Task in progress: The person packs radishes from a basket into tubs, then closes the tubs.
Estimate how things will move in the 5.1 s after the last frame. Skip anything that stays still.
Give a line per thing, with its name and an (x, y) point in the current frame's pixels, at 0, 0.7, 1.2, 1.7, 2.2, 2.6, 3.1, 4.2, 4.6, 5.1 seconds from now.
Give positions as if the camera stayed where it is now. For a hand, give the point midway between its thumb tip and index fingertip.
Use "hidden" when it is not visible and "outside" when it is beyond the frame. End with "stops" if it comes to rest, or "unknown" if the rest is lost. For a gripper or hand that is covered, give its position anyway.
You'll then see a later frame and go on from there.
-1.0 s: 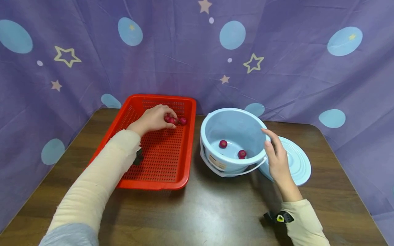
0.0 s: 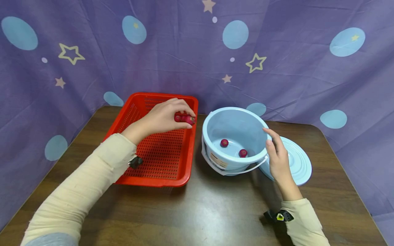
red radish: (190, 120) (209, 116) (217, 127) (216, 132) (232, 151) stops
left hand: (188, 122) (208, 118) (215, 131) (214, 135) (208, 126) (196, 116) (180, 115) (161, 120) stops

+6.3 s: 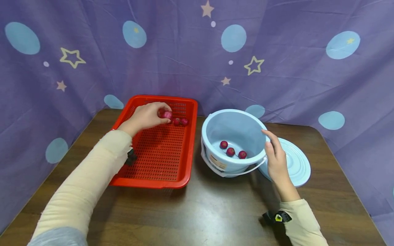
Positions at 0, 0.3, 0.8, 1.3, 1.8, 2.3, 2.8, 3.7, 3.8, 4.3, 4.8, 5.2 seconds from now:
pinkish red radish: (167, 115) (174, 114) (192, 114) (207, 117) (221, 128) (232, 137) (235, 147) hidden hidden hidden hidden hidden
left hand: (166, 117) (173, 116) (190, 116) (206, 119) (220, 130) (231, 140) (233, 150) (220, 134) (215, 131) (193, 124) (183, 123) (181, 123)

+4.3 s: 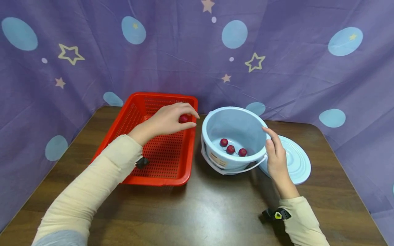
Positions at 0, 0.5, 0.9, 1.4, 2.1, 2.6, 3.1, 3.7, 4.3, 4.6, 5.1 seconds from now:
red radish: (184, 119) (184, 119) (184, 119) (184, 119) (184, 119) (184, 119) (184, 120) (184, 120) (185, 114) (185, 111) (183, 108)
left hand: (193, 122) (183, 121) (181, 121) (181, 121) (182, 118) (183, 118) (181, 121) (181, 120) (182, 115) (182, 111) (181, 108)

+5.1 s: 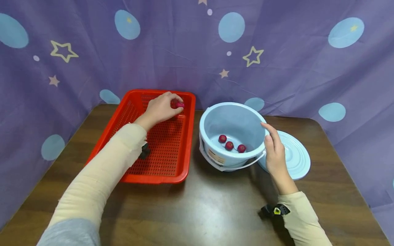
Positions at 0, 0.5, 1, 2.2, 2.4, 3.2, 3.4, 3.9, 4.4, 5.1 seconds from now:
red radish: (180, 105) (183, 101) (187, 104) (208, 111) (212, 117) (227, 136) (228, 141) hidden hidden hidden
left hand: (178, 105) (181, 101) (185, 104) (206, 113) (210, 119) (224, 139) (225, 143) (226, 144) (217, 131) (193, 119)

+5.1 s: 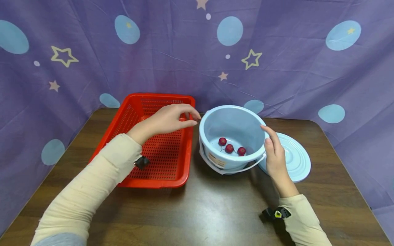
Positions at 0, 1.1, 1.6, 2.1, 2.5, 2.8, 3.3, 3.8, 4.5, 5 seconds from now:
left hand: (193, 122) (182, 119) (181, 118) (180, 121) (179, 122) (180, 121) (177, 119) (171, 118) stops

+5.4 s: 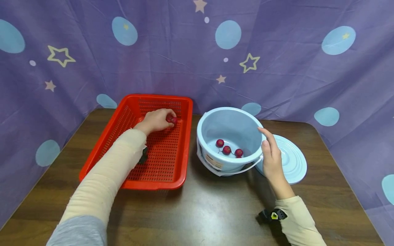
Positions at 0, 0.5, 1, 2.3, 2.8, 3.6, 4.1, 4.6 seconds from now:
red radish: (174, 120) (177, 115) (183, 114) (211, 126) (217, 132) (212, 144) stops
left hand: (170, 121) (174, 116) (179, 115) (207, 127) (213, 134) (203, 125) (187, 115) (178, 113)

